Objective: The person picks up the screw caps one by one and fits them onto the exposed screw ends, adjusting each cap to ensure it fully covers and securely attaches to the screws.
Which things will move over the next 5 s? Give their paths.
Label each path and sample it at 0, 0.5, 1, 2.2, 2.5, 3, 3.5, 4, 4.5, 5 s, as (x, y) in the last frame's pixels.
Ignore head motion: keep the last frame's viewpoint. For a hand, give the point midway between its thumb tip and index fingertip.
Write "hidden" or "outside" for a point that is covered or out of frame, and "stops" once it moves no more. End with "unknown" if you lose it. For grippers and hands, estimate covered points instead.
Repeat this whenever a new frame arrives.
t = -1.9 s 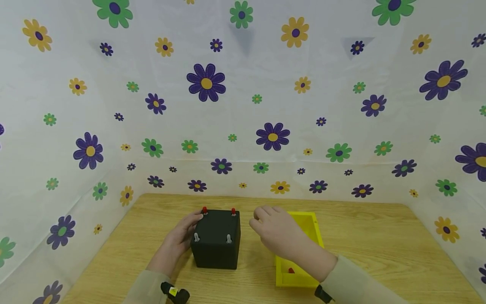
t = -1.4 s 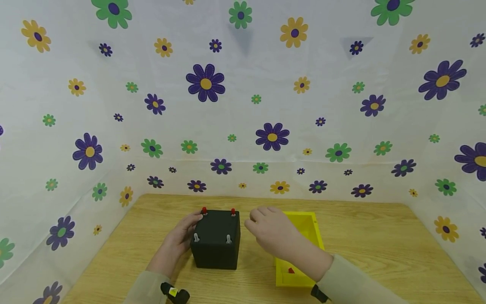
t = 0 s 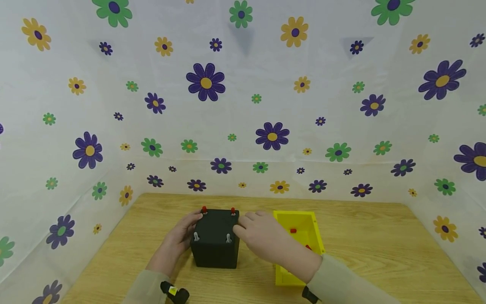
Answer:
right hand: (234, 228) (231, 227) (227, 226) (223, 227) (224, 227) (222, 228) (221, 230) (224, 229) stops

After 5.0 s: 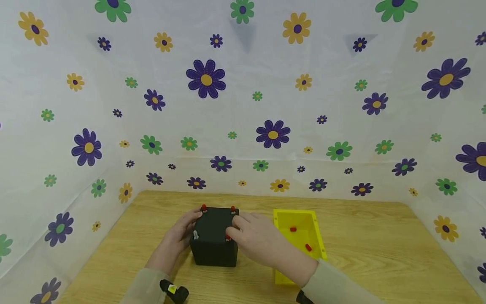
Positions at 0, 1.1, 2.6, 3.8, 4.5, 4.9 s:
right hand: (225, 230) (232, 230) (246, 230) (259, 230) (266, 229) (272, 230)

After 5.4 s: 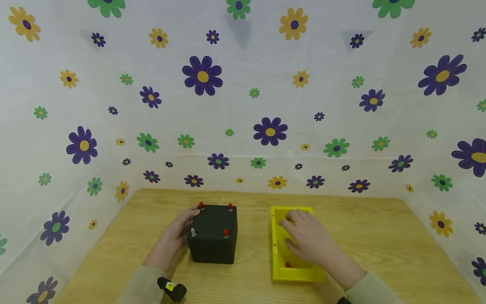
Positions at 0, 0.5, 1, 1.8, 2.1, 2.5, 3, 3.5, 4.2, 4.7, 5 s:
right hand: (273, 227) (277, 227) (282, 227) (285, 229) (285, 229) (283, 232) (284, 231) (283, 232) (285, 235) stops

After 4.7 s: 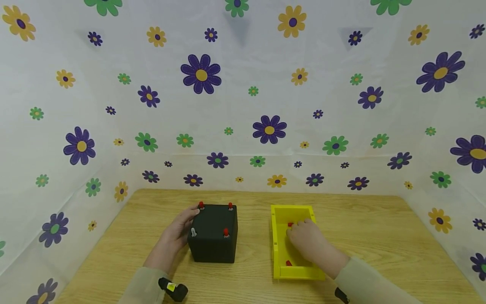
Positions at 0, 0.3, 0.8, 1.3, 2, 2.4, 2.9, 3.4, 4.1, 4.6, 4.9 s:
right hand: (286, 234) (287, 235) (286, 235) (283, 232) (284, 228) (284, 229) (284, 229) (284, 227) (281, 223) (276, 218) (275, 215)

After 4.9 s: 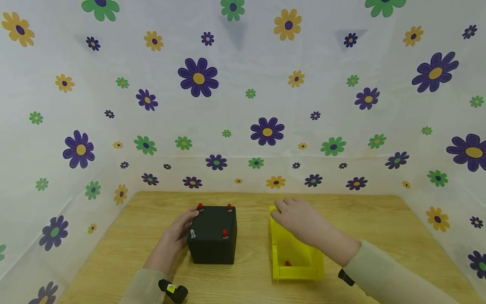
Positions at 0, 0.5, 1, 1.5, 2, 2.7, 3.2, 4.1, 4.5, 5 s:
right hand: (272, 215) (269, 214) (263, 214) (258, 215) (252, 217) (245, 215) (240, 214) (228, 217) (222, 219) (214, 223)

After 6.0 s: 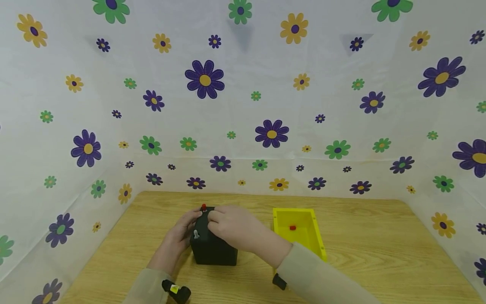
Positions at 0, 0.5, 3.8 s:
right hand: (208, 222) (204, 222) (189, 226)

